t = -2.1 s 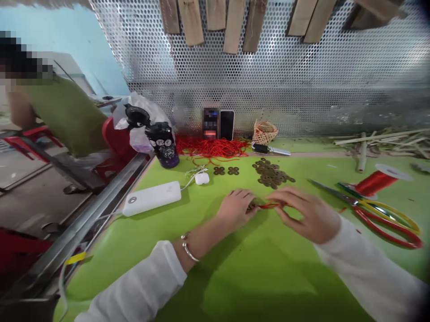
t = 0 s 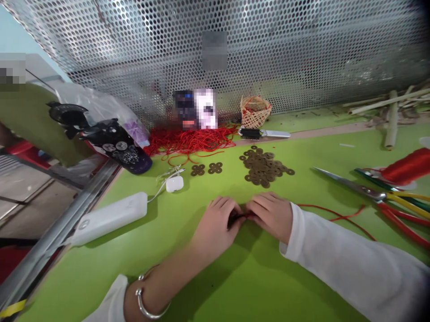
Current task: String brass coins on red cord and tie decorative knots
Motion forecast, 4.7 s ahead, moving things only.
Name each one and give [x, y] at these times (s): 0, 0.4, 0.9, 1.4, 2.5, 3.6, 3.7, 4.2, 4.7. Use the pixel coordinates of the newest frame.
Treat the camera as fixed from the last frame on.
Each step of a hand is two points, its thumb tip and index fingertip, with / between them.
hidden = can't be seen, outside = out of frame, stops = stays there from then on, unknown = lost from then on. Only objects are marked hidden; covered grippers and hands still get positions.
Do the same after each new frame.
left hand: [241, 217]/[241, 218] [242, 218]/[244, 216] [242, 216]/[240, 221] [241, 223]/[242, 226] [244, 227]/[246, 227] [249, 226]/[248, 224] [248, 224]/[246, 221] [246, 220]/[239, 216] [239, 213]/[233, 211]
right hand: [248, 210]/[248, 212] [250, 210]/[248, 214] [254, 211]/[255, 212] [261, 221]/[249, 221] [255, 219]/[244, 216] [253, 218]/[249, 220] [251, 218]/[250, 223] [254, 221]/[248, 220] [244, 225]/[243, 224]

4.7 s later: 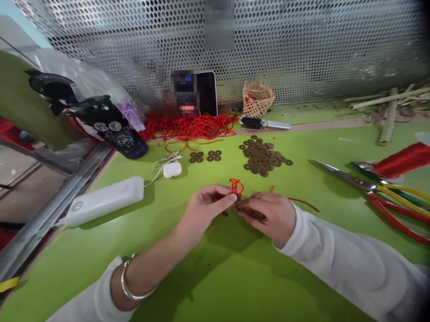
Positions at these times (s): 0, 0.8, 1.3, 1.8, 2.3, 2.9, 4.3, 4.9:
brass coins strung on red cord: [230, 197] [231, 202] [231, 192] [234, 198] [233, 197] [233, 197] [232, 194] [223, 189]
left hand: [238, 198]/[231, 196] [238, 205]/[242, 204] [237, 197]/[233, 192] [242, 204]/[242, 200] [242, 202]/[242, 199] [242, 204]/[242, 202] [240, 197]/[237, 196] [231, 192]/[230, 192]
right hand: [241, 210]/[240, 209] [252, 204]/[248, 203] [251, 200]/[247, 197] [250, 199]/[246, 197] [249, 199]/[244, 196] [249, 199]/[242, 198] [247, 189]/[249, 195] [240, 211]/[237, 211]

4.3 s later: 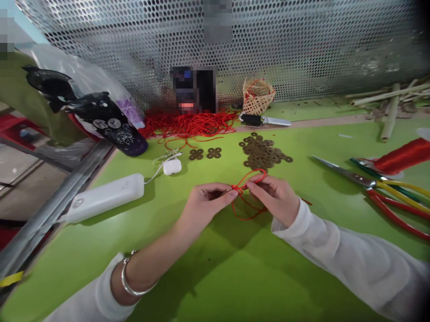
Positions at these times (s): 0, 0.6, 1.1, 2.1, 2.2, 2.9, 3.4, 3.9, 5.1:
brass coins strung on red cord: [232, 191] [223, 185] [227, 198] [229, 198] [229, 198] [230, 193] [230, 198] [227, 199] [231, 206]
left hand: [240, 193]/[236, 192] [231, 188]/[230, 188] [239, 198]/[239, 201] [237, 202]/[240, 202] [237, 200]/[239, 202] [238, 196]/[236, 196] [240, 201]/[240, 203] [236, 203]/[238, 202] [243, 210]/[243, 211]
right hand: [246, 186]/[248, 191] [239, 207]/[236, 207] [244, 200]/[239, 200] [247, 204]/[240, 195] [249, 203]/[240, 188] [233, 213]/[237, 220] [246, 198]/[243, 196] [245, 203]/[239, 194] [254, 131]/[253, 126]

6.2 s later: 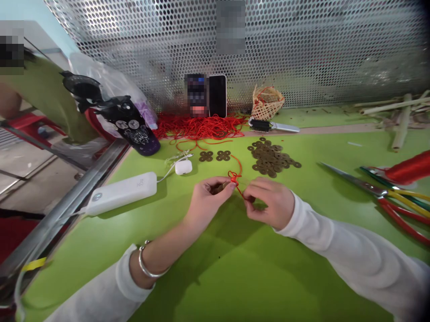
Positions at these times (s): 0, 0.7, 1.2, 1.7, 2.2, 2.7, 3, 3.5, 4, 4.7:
brass coins strung on red cord: [227, 184] [227, 183] [229, 184] [228, 183] [236, 192] [234, 192] [233, 191] [231, 188] [230, 186] [237, 192]
left hand: [237, 185]/[234, 184] [236, 182]/[234, 182] [239, 186]/[236, 182] [236, 183]/[234, 181] [245, 196]/[245, 194] [243, 194]/[243, 194] [243, 193]/[242, 192] [241, 191]/[238, 189] [239, 189]/[236, 188] [245, 196]/[244, 195]
right hand: [250, 201]/[249, 205] [253, 208]/[252, 211] [253, 210]/[252, 212] [252, 214]/[252, 216] [248, 184]/[248, 189] [250, 190]/[255, 186] [257, 183]/[261, 181] [256, 177]/[257, 175] [253, 185]/[249, 182] [250, 192]/[246, 190]

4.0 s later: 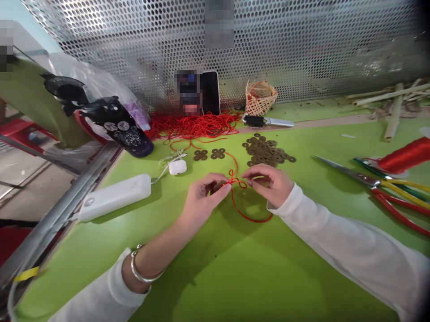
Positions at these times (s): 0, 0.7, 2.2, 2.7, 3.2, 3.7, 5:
brass coins strung on red cord: [224, 184] [231, 191] [238, 193] [239, 191] [244, 185] [249, 187] [226, 194]
left hand: [232, 187]/[230, 186] [239, 194]/[238, 193] [241, 197]/[245, 194] [241, 196]/[241, 192] [232, 189]/[235, 182] [240, 197]/[242, 187] [236, 186]/[235, 194]
right hand: [247, 182]/[243, 179] [244, 189]/[240, 188] [246, 188]/[252, 195] [249, 181]/[252, 189] [257, 169]/[255, 177] [259, 170]/[256, 178] unknown

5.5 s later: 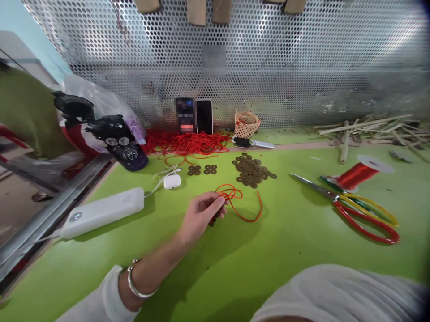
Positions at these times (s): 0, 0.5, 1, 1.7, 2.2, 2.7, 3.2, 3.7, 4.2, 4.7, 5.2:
brass coins strung on red cord: [218, 207] [217, 205] [218, 203] [223, 211] [225, 216] [224, 216] [227, 217] [227, 214] [223, 210] [219, 202] [216, 203]
left hand: [228, 198]/[227, 207] [225, 196]/[225, 203] [225, 196]/[224, 205] [229, 210]/[231, 213] [235, 218]/[235, 221] [232, 217]/[234, 221] [236, 218]/[237, 222] [236, 212]/[237, 218] [235, 209]/[233, 217] [228, 198]/[225, 205] [224, 194]/[223, 199]

